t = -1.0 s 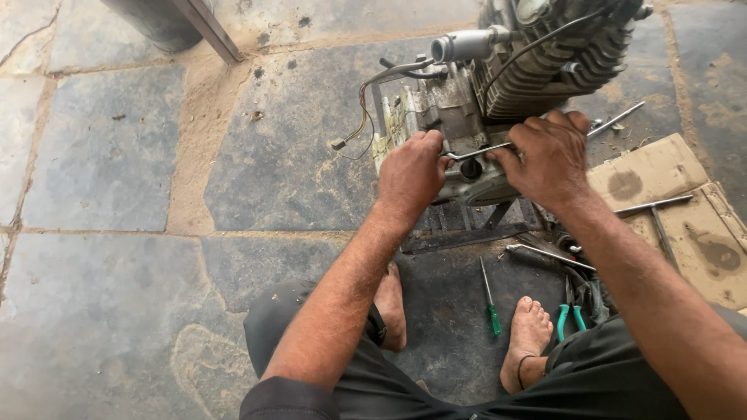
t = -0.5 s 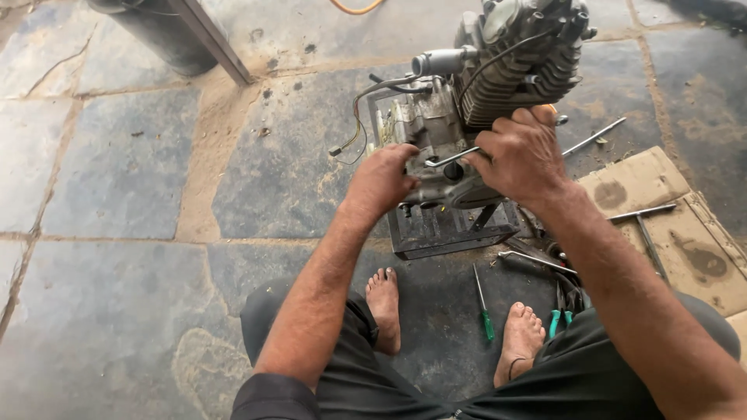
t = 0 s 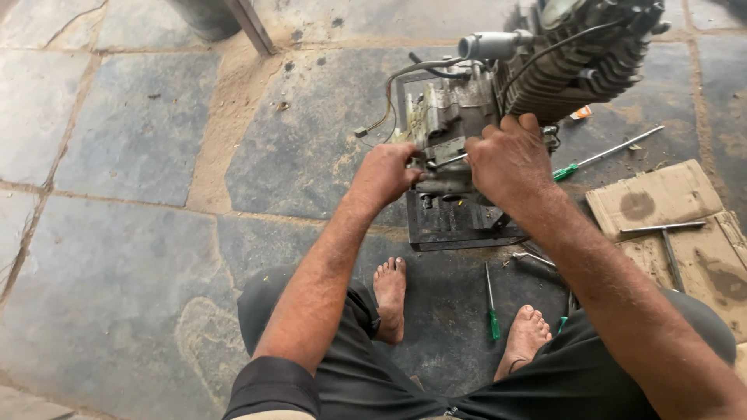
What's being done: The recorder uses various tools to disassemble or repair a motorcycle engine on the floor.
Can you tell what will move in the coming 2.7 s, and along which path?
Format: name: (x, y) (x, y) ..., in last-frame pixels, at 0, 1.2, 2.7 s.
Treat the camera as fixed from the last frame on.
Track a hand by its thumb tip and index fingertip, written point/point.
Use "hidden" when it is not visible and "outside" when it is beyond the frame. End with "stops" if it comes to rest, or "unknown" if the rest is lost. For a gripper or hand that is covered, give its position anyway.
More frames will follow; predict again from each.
long silver spanner: (486, 149) (466, 137) (570, 224)
left hand: (421, 174)/(417, 159) (415, 163)/(415, 169) (420, 210)/(412, 177)
right hand: (471, 164)/(478, 158) (456, 141)/(464, 157) (578, 230)/(565, 224)

